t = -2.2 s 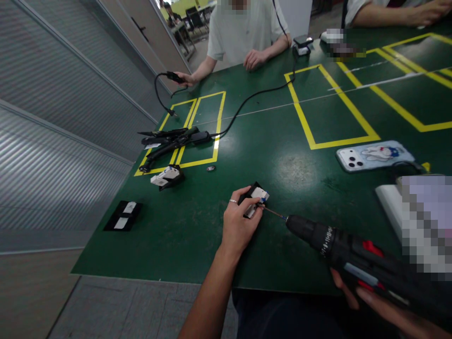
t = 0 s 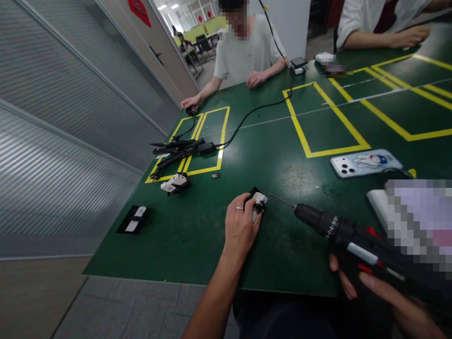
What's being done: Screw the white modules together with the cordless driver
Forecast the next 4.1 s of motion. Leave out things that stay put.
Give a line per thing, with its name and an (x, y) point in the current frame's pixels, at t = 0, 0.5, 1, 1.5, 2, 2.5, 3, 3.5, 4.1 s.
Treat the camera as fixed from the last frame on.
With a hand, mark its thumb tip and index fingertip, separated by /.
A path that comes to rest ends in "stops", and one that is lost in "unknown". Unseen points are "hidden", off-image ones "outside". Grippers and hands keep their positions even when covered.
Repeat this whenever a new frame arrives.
black cordless driver: (366, 249) (365, 246) (362, 244) (361, 243) (359, 244) (356, 242) (355, 234) (347, 216) (337, 193)
black mounting base: (253, 194) (254, 194) (248, 200) (248, 200) (248, 200) (248, 200) (248, 200) (243, 197) (241, 195)
small black clip: hidden (257, 211) (232, 197) (228, 202) (214, 180) stops
left hand: (259, 211)/(256, 201) (261, 213)/(257, 200) (239, 202)/(229, 190) (227, 205)/(231, 195) (217, 182)/(218, 178) (214, 182)/(215, 178) (234, 191)/(238, 182) (245, 202)/(252, 185) (243, 201)/(249, 185)
right hand: (360, 266)/(339, 264) (359, 265)/(339, 261) (355, 266)/(338, 260) (356, 266)/(339, 259) (353, 265)/(336, 260) (354, 269)/(338, 261) (355, 257)/(332, 249) (339, 230)/(341, 220) (331, 212)/(338, 201)

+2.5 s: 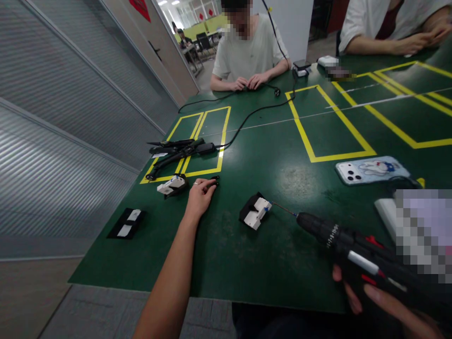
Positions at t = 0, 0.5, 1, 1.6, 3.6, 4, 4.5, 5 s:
black cordless driver: (367, 256) (366, 248) (356, 226) (347, 203) (311, 214) stops
white module with blue tab: (257, 213) (257, 213) (254, 211) (252, 209) (256, 200) (255, 205) (251, 213) (216, 213)
black mounting base: (249, 207) (249, 207) (246, 203) (243, 201) (191, 216) (176, 226) (181, 229) (181, 229)
left hand: (215, 186)/(216, 181) (237, 197)/(241, 187) (248, 209)/(255, 190) (246, 207)/(252, 190) (185, 212)/(186, 203) (172, 221)/(174, 215) (224, 218)/(223, 201) (219, 219)/(214, 203)
right hand: (365, 285)/(346, 275) (367, 273)/(341, 263) (348, 243)/(348, 230) (341, 224)/(347, 210) (254, 210)/(263, 181) (253, 212)/(261, 183) (249, 228)/(250, 191) (242, 236)/(243, 199)

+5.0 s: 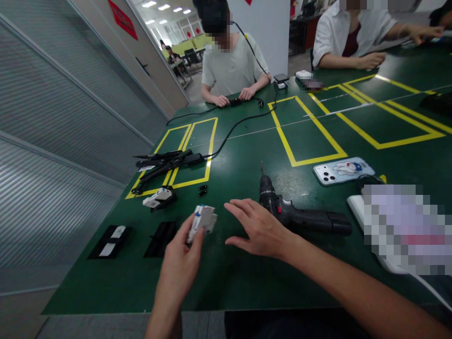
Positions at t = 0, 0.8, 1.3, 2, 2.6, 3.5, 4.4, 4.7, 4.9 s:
white module with blue tab: (202, 222) (151, 234) (157, 235) (158, 238) (161, 233) (169, 231) stops
black mounting base: (160, 239) (160, 239) (160, 239) (160, 239) (170, 237) (178, 234) stops
left hand: (204, 228)/(200, 212) (152, 238)/(143, 232) (157, 243)/(148, 230) (152, 246)/(152, 228) (167, 241)/(155, 231) (182, 239)/(165, 228) (177, 239)/(164, 229) stops
right hand: (227, 242)/(226, 206) (229, 238)/(227, 205) (229, 236)/(228, 207) (223, 215)/(222, 209) (208, 197)/(207, 189) (202, 202)/(202, 197) (209, 194)/(208, 185) unknown

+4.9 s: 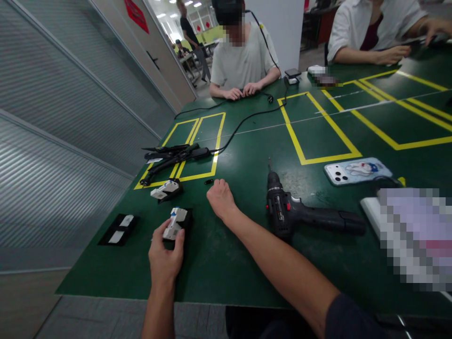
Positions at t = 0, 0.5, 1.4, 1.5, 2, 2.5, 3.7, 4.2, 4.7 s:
black mounting base: (184, 227) (183, 227) (184, 227) (184, 227) (183, 231) (176, 244) hidden hidden (184, 228)
small black clip: hidden hidden (205, 191) (205, 197) (193, 199) (167, 219) hidden hidden hidden
left hand: (182, 231)/(171, 220) (182, 231)/(170, 220) (183, 231)/(170, 220) (183, 231)/(170, 220) (170, 234)/(170, 222) (166, 235)/(167, 224) (168, 228)/(165, 224) (169, 228)/(167, 225) unknown
right hand: (216, 190)/(217, 191) (213, 191)/(215, 191) (204, 189)/(203, 187) (203, 189)/(202, 186) (196, 199)/(191, 195) (173, 221)/(167, 215) (175, 229)/(169, 226) (177, 230)/(171, 226) (181, 220)/(188, 213)

